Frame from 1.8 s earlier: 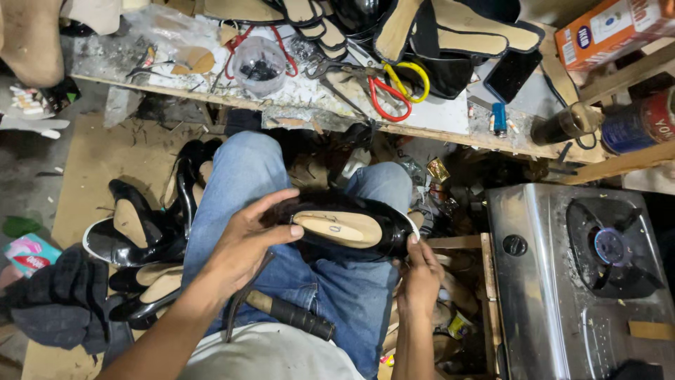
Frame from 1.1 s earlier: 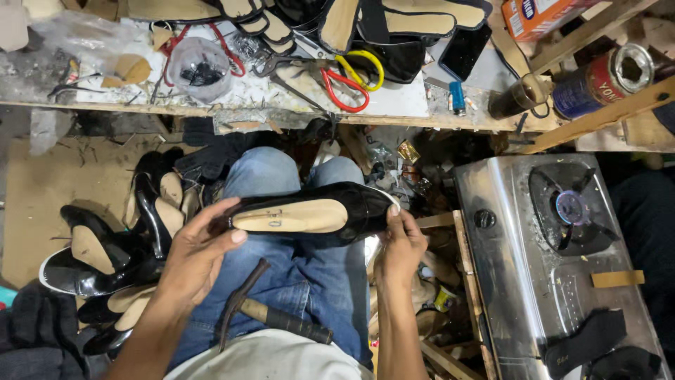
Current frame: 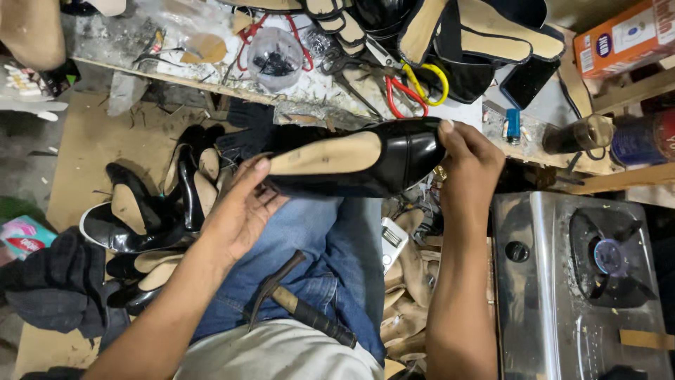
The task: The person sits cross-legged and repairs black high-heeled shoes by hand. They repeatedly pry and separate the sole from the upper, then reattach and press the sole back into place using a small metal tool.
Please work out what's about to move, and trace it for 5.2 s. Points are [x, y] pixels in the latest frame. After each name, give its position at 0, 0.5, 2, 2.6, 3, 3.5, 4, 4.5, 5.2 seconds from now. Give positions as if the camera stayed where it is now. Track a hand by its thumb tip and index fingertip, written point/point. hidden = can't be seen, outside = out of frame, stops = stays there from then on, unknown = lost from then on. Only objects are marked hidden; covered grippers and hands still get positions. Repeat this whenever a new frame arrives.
black patent shoe on a last: [353, 160] [390, 246] [311, 191] [329, 181] [300, 151] [275, 137] [331, 142] [332, 219] [322, 191]
dark metal lasting pliers: [353, 82] [353, 82] [353, 82] [353, 82] [353, 82] [347, 67] [437, 112] [414, 284] [368, 225]
left hand: [262, 163]/[272, 153] [317, 322]/[272, 238] [250, 210]/[240, 172] [388, 229]/[360, 165] [305, 173]/[295, 124] [280, 129]/[271, 92] [333, 152]/[330, 108] [355, 262]/[388, 237] [335, 218]/[353, 181]
right hand: [446, 126]/[440, 127] [552, 217]/[535, 195] [398, 184]/[390, 183] [398, 211]/[447, 175] [373, 106]/[378, 72] [350, 72]/[356, 57] [469, 99]/[438, 87] [417, 307]/[402, 302] [361, 245]/[373, 240]

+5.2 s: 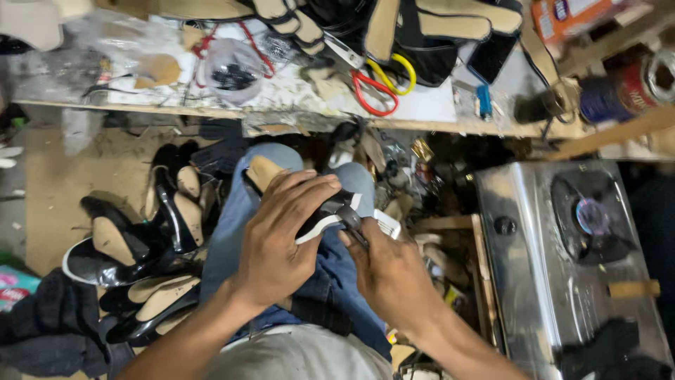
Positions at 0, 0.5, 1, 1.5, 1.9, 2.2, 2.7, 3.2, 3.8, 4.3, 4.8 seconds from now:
black patent shoe on a last: [301, 201] [292, 189] [269, 180] [258, 170] [260, 161] [285, 144] [292, 142] [289, 147] [292, 143] [261, 148] [295, 208]
cobbler's hammer with black-wrapped handle: [306, 310] [306, 310] [306, 310] [306, 310] [306, 310] [293, 302] [319, 271] [345, 141] [385, 205] [266, 297] [281, 329]
dark metal lasting pliers: [353, 225] [335, 196] [297, 195] [286, 189] [322, 241] hidden hidden hidden [351, 317] stops
left hand: [319, 224]/[330, 186] [302, 195]/[306, 158] [289, 223]/[273, 137] [260, 167]/[271, 146] [246, 152]/[230, 122] [275, 113]/[264, 91] [286, 103]/[283, 84] [292, 123]/[299, 87] [295, 133]/[285, 82] [254, 125]/[235, 84] [223, 164]/[263, 166]
right hand: [350, 246]/[361, 238] [359, 227]/[370, 217] [299, 210]/[311, 202] [304, 207]/[302, 192] [326, 257]/[331, 230] [309, 291]/[316, 277] [299, 257]/[296, 247] [336, 142]/[339, 133] [332, 155]/[337, 137] [294, 266]/[300, 241] [326, 254]/[333, 231]

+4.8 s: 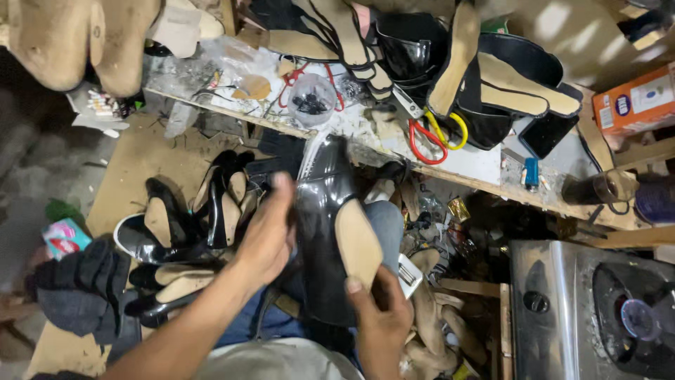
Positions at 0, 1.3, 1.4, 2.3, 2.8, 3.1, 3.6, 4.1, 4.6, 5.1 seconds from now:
black patent shoe on a last: [335, 232] [336, 213] [335, 211] [307, 201] [312, 265] [317, 278] [333, 278] [318, 205] [316, 221] [305, 211]
dark metal lasting pliers: [372, 346] [372, 346] [372, 346] [372, 346] [372, 346] [372, 346] [372, 346] [372, 346] [372, 346] [358, 326]
left hand: [286, 177]/[318, 188] [320, 152]/[341, 158] [317, 150]/[338, 157] [261, 168]/[274, 162] [287, 213]/[305, 217] [293, 229]/[312, 232] [310, 235]/[318, 247] [327, 247]/[350, 236] [311, 230]/[330, 183] [313, 204]/[303, 176]
right hand: [352, 284]/[363, 264] [371, 177]/[357, 170] [370, 174]/[357, 168] [325, 259]/[350, 228] [354, 237]/[335, 229] [362, 253]/[347, 247] [376, 248]/[365, 238] [355, 218]/[354, 201] [338, 229]/[328, 204] [358, 344]/[365, 343]

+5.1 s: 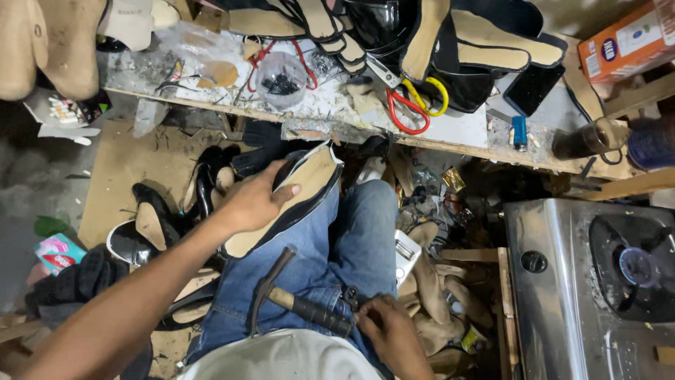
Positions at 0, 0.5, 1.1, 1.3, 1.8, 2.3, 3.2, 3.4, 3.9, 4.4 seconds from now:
black patent shoe on a last: [290, 196] [308, 195] [299, 202] [289, 207] [299, 207] [306, 179] [276, 194] [286, 197] [294, 208] [288, 212]
dark metal lasting pliers: [356, 304] [336, 222] [317, 200] [316, 204] [342, 193] [319, 214] [291, 227] [303, 235] [282, 257] [282, 252]
left hand: [297, 188]/[284, 161] [309, 205]/[299, 174] [305, 197]/[297, 162] [313, 198]/[309, 164] [308, 190]/[299, 169] [286, 187]/[277, 133] [255, 234]/[244, 198] [269, 236]/[257, 198] [263, 265]/[256, 219] [264, 269]/[257, 209]
right hand: [360, 322]/[368, 320] [338, 234]/[343, 225] [324, 209]/[328, 201] [321, 213]/[326, 206] [347, 213]/[353, 212] [310, 216]/[317, 222] [296, 242]/[304, 223] [303, 249]/[305, 238] [290, 261]/[296, 244] [292, 259]/[296, 248]

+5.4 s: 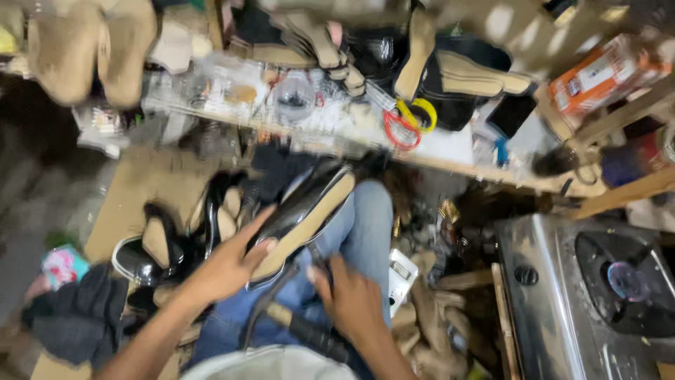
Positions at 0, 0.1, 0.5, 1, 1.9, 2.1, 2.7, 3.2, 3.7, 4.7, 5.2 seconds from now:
black patent shoe on a last: [303, 220] [297, 219] [365, 232] [358, 224] [340, 136] [316, 180] [370, 205] [489, 240] outside [628, 315] [372, 221]
dark metal lasting pliers: [321, 264] [333, 283] hidden hidden [345, 296] [345, 296] [345, 296] [345, 296] [345, 296] [345, 296] [333, 295]
left hand: [274, 241]/[271, 208] [267, 243]/[271, 209] [343, 279]/[343, 204] [344, 259]/[346, 200] [296, 170]/[283, 119] [316, 190]/[339, 176] [329, 214]/[345, 203] [318, 223]/[329, 210] [342, 206]/[355, 205] [368, 221]/[375, 204] [388, 200]/[383, 165]
right hand: [313, 276]/[328, 264] [323, 285]/[342, 260] [364, 265]/[393, 200] [375, 252]/[369, 206] [375, 239]/[415, 199] [331, 253]/[369, 220] [367, 280]/[399, 259] [491, 296]/[496, 277] outside [662, 367]/[671, 352] [338, 303]/[342, 293]

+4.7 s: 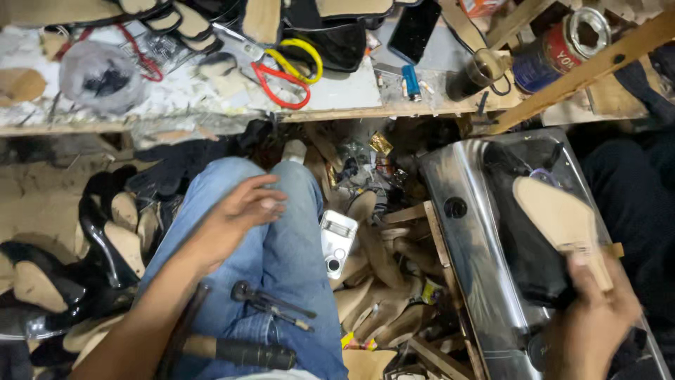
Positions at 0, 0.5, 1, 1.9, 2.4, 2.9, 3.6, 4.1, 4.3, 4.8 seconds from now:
black patent shoe on a last: [543, 227] [262, 215] [283, 217] [302, 231] [306, 233] [297, 233] [292, 230] [292, 237] [287, 233] [292, 237]
dark metal lasting pliers: [270, 304] [247, 308] [351, 284] [362, 159] [320, 210] [322, 212] [309, 211] [315, 204] [305, 214] [321, 204]
left hand: [269, 205]/[276, 179] [271, 187]/[256, 139] [294, 174]/[285, 146] [328, 212]/[322, 165] [315, 182]/[324, 168] [311, 196]/[311, 170] [302, 182]/[309, 178] [310, 198]/[310, 166] [299, 183]/[314, 176] [310, 194]/[307, 168]
right hand: [574, 270]/[580, 252] [264, 303]/[268, 289] [344, 258]/[349, 238] [343, 170]/[361, 148] [349, 230]/[351, 221] [355, 218]/[354, 197] [334, 214]/[333, 206] [329, 215]/[345, 217] [326, 216]/[330, 212] [347, 218]/[348, 218]

